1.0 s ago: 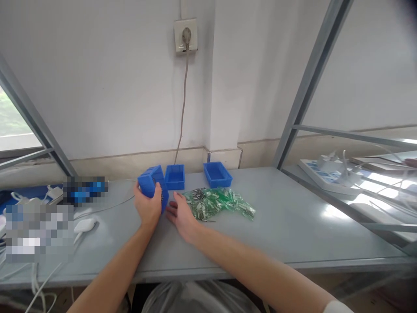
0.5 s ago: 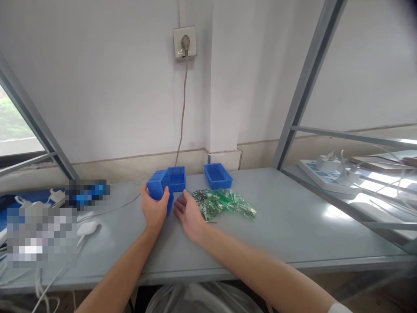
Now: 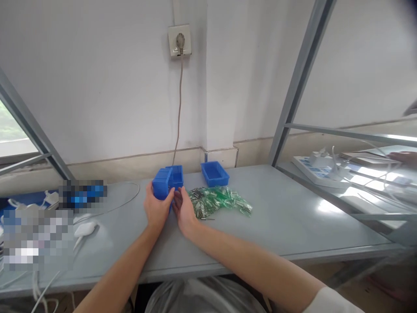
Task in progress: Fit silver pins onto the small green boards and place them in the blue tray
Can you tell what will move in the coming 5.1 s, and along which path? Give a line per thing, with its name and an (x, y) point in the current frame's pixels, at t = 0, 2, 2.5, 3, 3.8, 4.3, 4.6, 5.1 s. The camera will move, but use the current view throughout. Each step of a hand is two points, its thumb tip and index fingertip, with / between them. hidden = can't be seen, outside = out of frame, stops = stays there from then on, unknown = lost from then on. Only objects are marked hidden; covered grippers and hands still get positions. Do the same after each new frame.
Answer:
blue plastic tray: (163, 183) (161, 182) (159, 183) (150, 177) (191, 173) (193, 174) stops
left hand: (172, 188)/(155, 180) (171, 187)/(152, 178) (154, 183)/(144, 177) unknown
right hand: (183, 188)/(176, 187) (186, 185)/(181, 180) (179, 185)/(180, 179) (171, 198)/(160, 196) (194, 179)/(188, 175) (196, 181)/(189, 179) stops

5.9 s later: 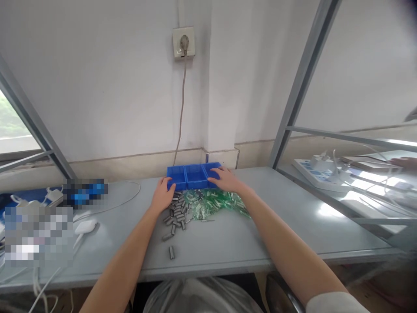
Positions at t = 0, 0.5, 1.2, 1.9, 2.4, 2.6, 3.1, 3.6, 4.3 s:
small silver pin: hidden hidden (178, 202) (185, 182) (183, 180) (181, 182) (191, 172) hidden hidden
left hand: (174, 185)/(172, 179) (174, 184)/(172, 179) (169, 178)/(170, 177) (186, 186)/(187, 185) (181, 183)/(179, 182) (180, 185)/(180, 184) (179, 183)/(179, 180) (175, 184)/(171, 181) (176, 185)/(174, 183)
right hand: (209, 177)/(211, 170) (179, 222)/(190, 215) (177, 211)/(181, 203) (188, 186)/(186, 183) (189, 184)/(184, 180) (184, 187)/(183, 184) (193, 173)/(190, 172) (194, 174)/(191, 175) (192, 171)/(191, 170)

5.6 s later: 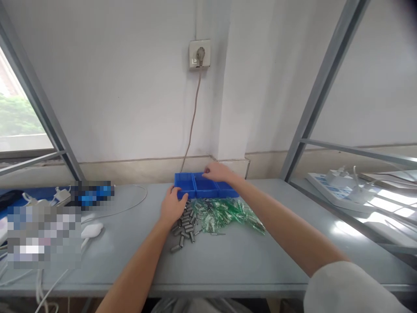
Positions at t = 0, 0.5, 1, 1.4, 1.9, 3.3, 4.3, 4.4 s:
small green board: hidden hidden hidden (206, 186) (197, 186) (179, 186) (184, 183) (184, 183)
left hand: (185, 194)/(182, 190) (185, 194)/(180, 187) (184, 191)/(181, 186) (196, 193)/(194, 186) (195, 189)/(188, 199) (178, 182)/(178, 182) (184, 194)/(182, 190) (185, 195)/(182, 190)
right hand: (205, 176)/(206, 176) (211, 200)/(218, 201) (216, 196)/(219, 202) (215, 180)/(216, 188) (202, 192)/(208, 199) (204, 197)/(215, 199) (211, 197)/(218, 201) (208, 203)/(215, 205)

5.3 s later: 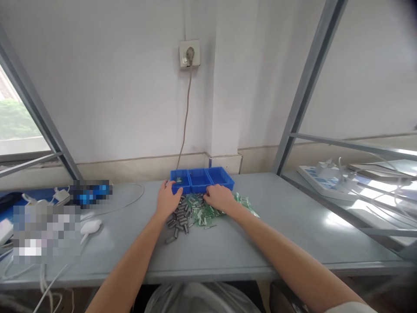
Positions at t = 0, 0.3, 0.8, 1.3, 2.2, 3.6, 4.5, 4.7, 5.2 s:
small green board: hidden hidden (193, 189) (188, 183) (189, 182) (177, 179) stops
left hand: (180, 188)/(176, 183) (179, 185)/(177, 181) (190, 189)/(190, 181) (191, 190)/(191, 189) (188, 187)/(182, 195) (170, 186)/(176, 173) (175, 192)/(177, 185) (175, 190)/(174, 181) (180, 186)/(183, 184)
right hand: (208, 194)/(210, 196) (206, 190)/(207, 194) (196, 188)/(195, 191) (194, 185)/(197, 191) (192, 187)/(199, 195) (195, 186)/(198, 193) (209, 197)/(205, 203) (209, 200)/(204, 204) (206, 193)/(204, 196)

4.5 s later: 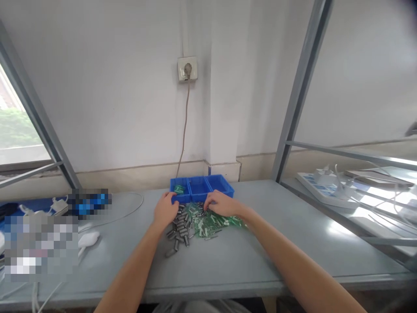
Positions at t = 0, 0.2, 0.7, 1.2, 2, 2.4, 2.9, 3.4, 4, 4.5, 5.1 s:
small green board: hidden hidden hidden (197, 200) (189, 193) (190, 193) (188, 198) (189, 193) (187, 198) (187, 201) hidden
left hand: (175, 201)/(177, 194) (175, 199)/(175, 190) (181, 195)/(183, 193) (195, 205)/(193, 203) (186, 192)/(183, 201) (187, 195)/(183, 202) (185, 192)/(186, 203) (185, 194)/(185, 202) (181, 193)/(185, 195) (155, 182)/(162, 182) (178, 197)/(178, 194)
right hand: (210, 206)/(206, 212) (209, 210)/(205, 214) (207, 202)/(204, 206) (201, 192)/(197, 193) (195, 193)/(193, 196) (194, 196)/(193, 198) (190, 199)/(194, 204) (195, 190)/(192, 195) (199, 189)/(192, 199) (198, 188)/(193, 198) (196, 211)/(193, 208)

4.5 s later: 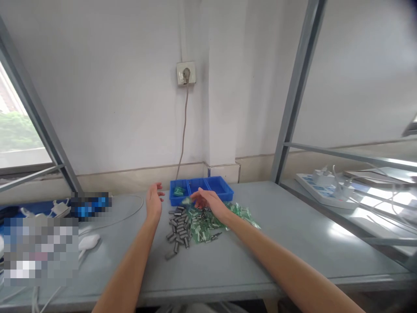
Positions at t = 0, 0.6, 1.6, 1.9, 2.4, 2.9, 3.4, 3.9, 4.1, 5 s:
left hand: (155, 183)/(162, 183) (178, 198)/(178, 195) (180, 199)/(178, 194) (181, 199)/(179, 194) (178, 195)/(178, 193) (181, 197)/(184, 194) (189, 201)/(188, 199) (191, 200)/(189, 202) (190, 201)/(188, 204) (184, 197)/(184, 198)
right hand: (197, 188)/(192, 199) (195, 212)/(193, 209) (192, 215)/(192, 213) (193, 215)/(193, 216) (193, 216)/(192, 214) (193, 204)/(191, 206) (194, 193)/(192, 196) (192, 197)/(195, 201) (191, 199)/(195, 202) (198, 207)/(188, 201)

